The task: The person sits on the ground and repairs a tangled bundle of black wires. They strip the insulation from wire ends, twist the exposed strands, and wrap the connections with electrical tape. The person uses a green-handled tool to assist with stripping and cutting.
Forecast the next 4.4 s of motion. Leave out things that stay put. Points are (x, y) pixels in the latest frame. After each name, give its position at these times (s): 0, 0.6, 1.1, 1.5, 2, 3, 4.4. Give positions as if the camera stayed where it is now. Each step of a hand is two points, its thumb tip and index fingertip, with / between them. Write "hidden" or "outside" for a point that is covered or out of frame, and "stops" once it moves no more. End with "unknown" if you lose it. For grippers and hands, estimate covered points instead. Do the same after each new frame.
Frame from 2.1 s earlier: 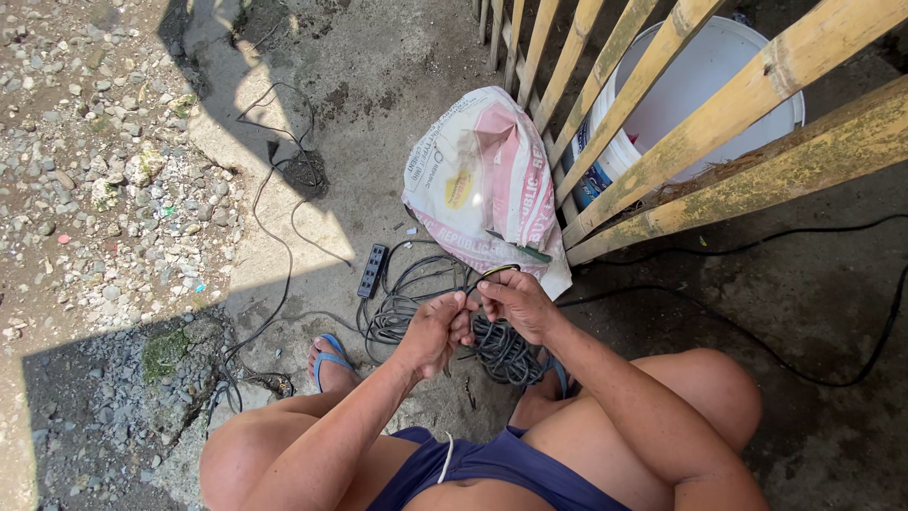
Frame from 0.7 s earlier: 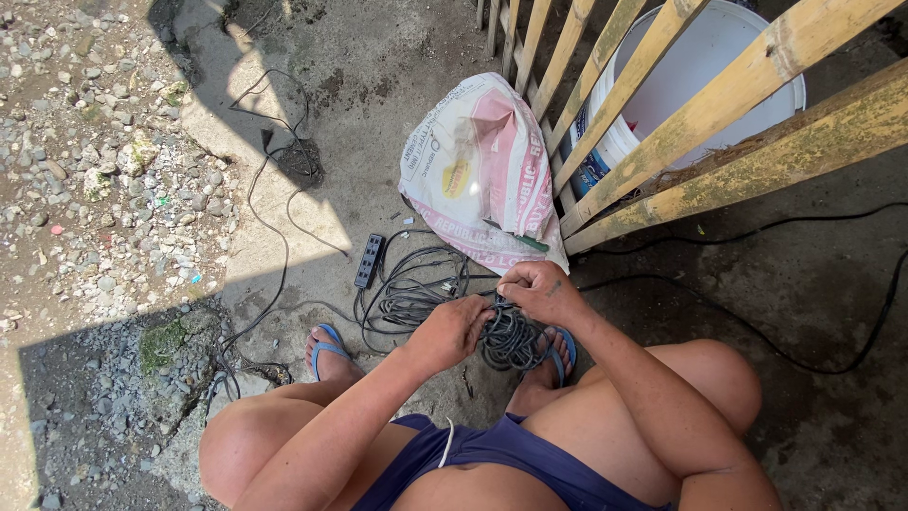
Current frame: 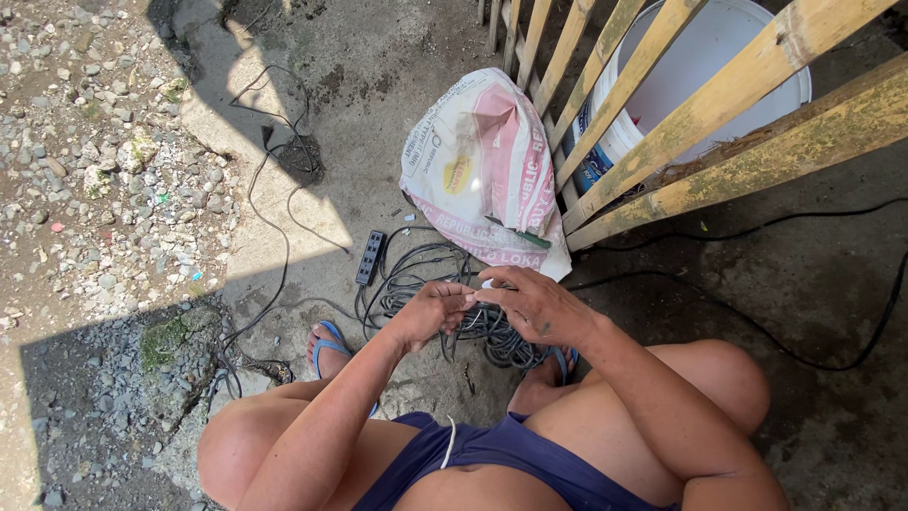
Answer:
black and yellow wires with connectors: (477, 294) (477, 305) (492, 299) (499, 302) (477, 298) (491, 293) (477, 300)
left hand: (472, 297)/(477, 303) (472, 301)/(468, 319) (482, 307)/(486, 312) (487, 313)/(485, 304) (466, 298)/(463, 308) (484, 306)/(487, 304) (463, 301)/(456, 309)
right hand: (508, 312)/(478, 291) (498, 321)/(478, 312) (497, 280)/(496, 272) (500, 277)/(495, 273) (507, 305)/(484, 299) (505, 286)/(488, 276) (495, 320)/(467, 315)

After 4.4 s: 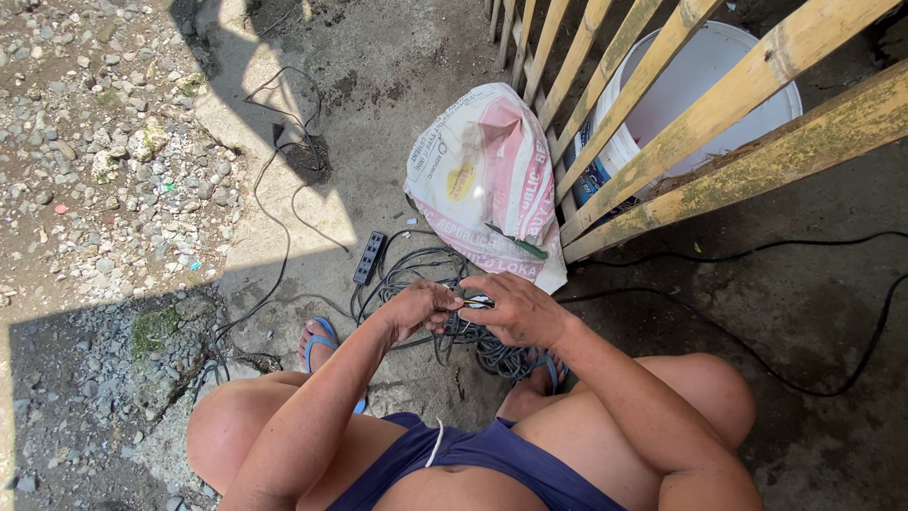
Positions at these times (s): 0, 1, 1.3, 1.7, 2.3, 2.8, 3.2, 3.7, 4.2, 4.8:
black and yellow wires with connectors: (474, 301) (508, 298) (498, 302) (471, 297) (471, 304) (501, 289) (492, 280) (495, 298) (505, 284) (481, 289)
left hand: (460, 302)/(453, 310) (498, 315)/(492, 290) (483, 302)/(480, 302) (454, 291)/(459, 300) (462, 287)/(463, 297) (484, 301)/(484, 293) (473, 287)/(475, 299) (471, 292)/(474, 294) (490, 310)/(491, 306) (465, 284)/(469, 290)
right hand: (490, 321)/(464, 313) (509, 277)/(509, 275) (534, 256)/(528, 256) (476, 320)/(477, 296) (478, 323)/(487, 321) (528, 276)/(525, 272) (507, 292)/(499, 266) (513, 304)/(510, 296) (514, 283)/(511, 276) (496, 319)/(493, 290)

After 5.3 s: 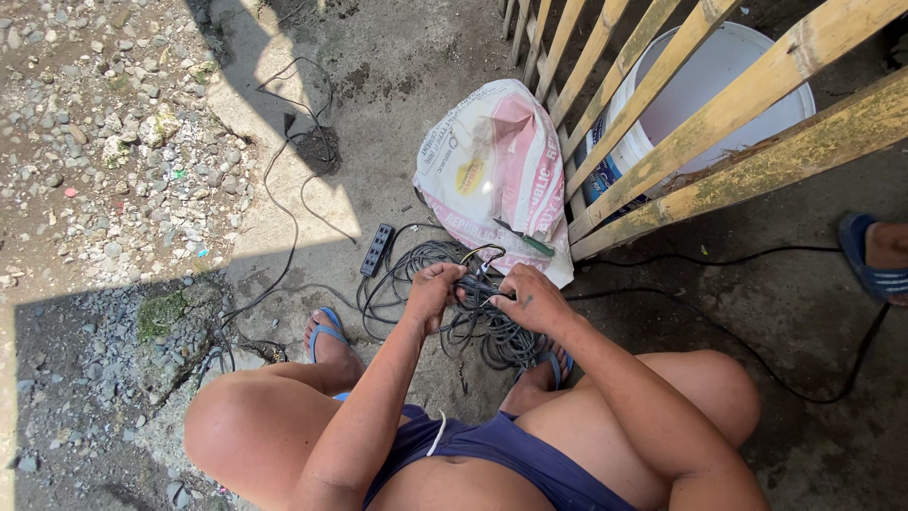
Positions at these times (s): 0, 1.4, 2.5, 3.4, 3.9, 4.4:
black and yellow wires with connectors: (480, 273) (519, 292) (507, 289) (494, 275) (504, 278) (529, 287)
left hand: (459, 270)/(463, 274) (501, 294)/(495, 308) (497, 298)/(497, 298) (476, 273)/(483, 277) (486, 273)/(489, 272) (515, 307)/(512, 303)
right hand: (494, 303)/(509, 298) (548, 272)/(560, 275) (511, 285)/(510, 275) (495, 297)/(500, 289) (499, 293)/(501, 297) (534, 270)/(530, 272)

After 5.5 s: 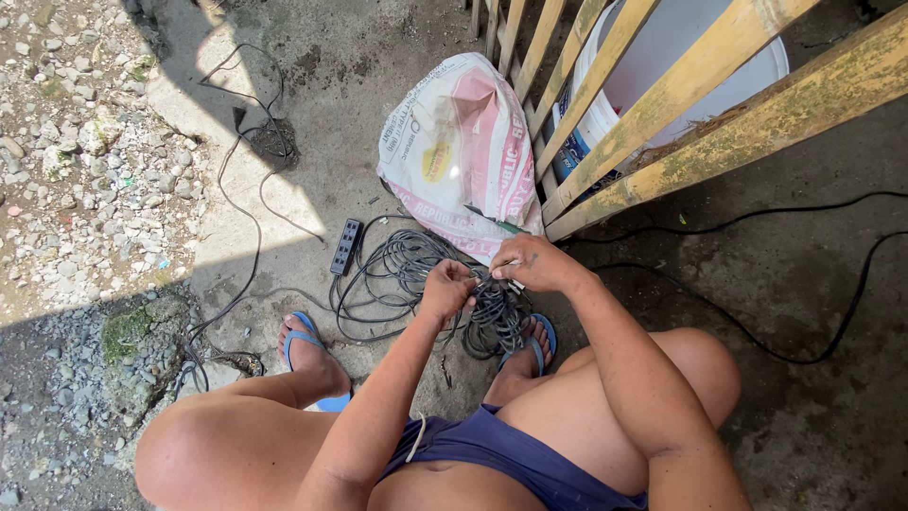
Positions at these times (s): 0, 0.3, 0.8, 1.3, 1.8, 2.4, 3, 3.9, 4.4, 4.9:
black and yellow wires with connectors: (492, 271) (489, 264) (486, 269) (480, 254) (482, 267) (487, 260) (490, 258) (491, 256) (498, 256) (501, 256)
green-handled knife: (499, 221) (499, 221) (499, 221) (499, 221) (495, 208) (500, 207) (496, 320) (491, 304) (495, 289) (501, 281)
left hand: (478, 283)/(473, 278) (469, 286)/(473, 270) (487, 286)/(488, 281) (472, 267)/(479, 266) (483, 277)/(483, 274) (481, 270)/(483, 268) (483, 261)/(481, 258) (483, 261)/(481, 261) (488, 263)/(485, 265) (490, 264)/(492, 266)
right hand: (496, 278)/(494, 273) (493, 264)/(490, 257) (491, 255)/(489, 251) (495, 245)/(493, 217) (502, 222)/(503, 211) (515, 224)/(517, 206) (495, 324)/(491, 325) (498, 295)/(475, 306) (501, 276)/(480, 287) (504, 262)/(491, 276)

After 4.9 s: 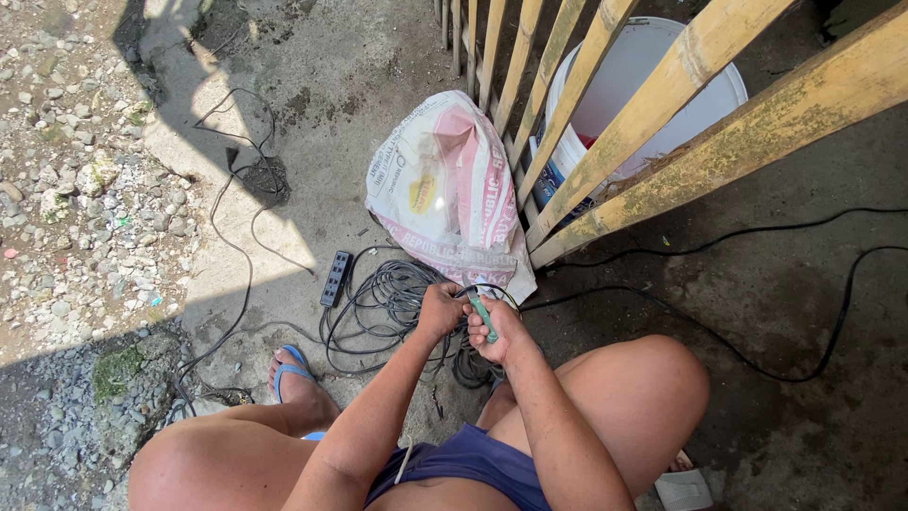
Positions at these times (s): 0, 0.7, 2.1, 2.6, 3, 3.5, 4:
black and yellow wires with connectors: (480, 290) (477, 284) (455, 283) (458, 281) (456, 276) (485, 273) (534, 291)
green-handled knife: (481, 314) (481, 325) (485, 283) (472, 229) stops
left hand: (469, 297)/(470, 299) (466, 287)/(461, 287) (457, 286)/(455, 285) (453, 281)/(451, 286) (450, 281)/(450, 286) (419, 268)/(404, 247) (396, 358)/(401, 346)
right hand: (483, 295)/(469, 309) (486, 321)/(472, 333) (487, 299)/(497, 288) (456, 285)/(456, 271) (453, 287)/(459, 287) (485, 300)/(489, 299) (566, 265)/(563, 264)

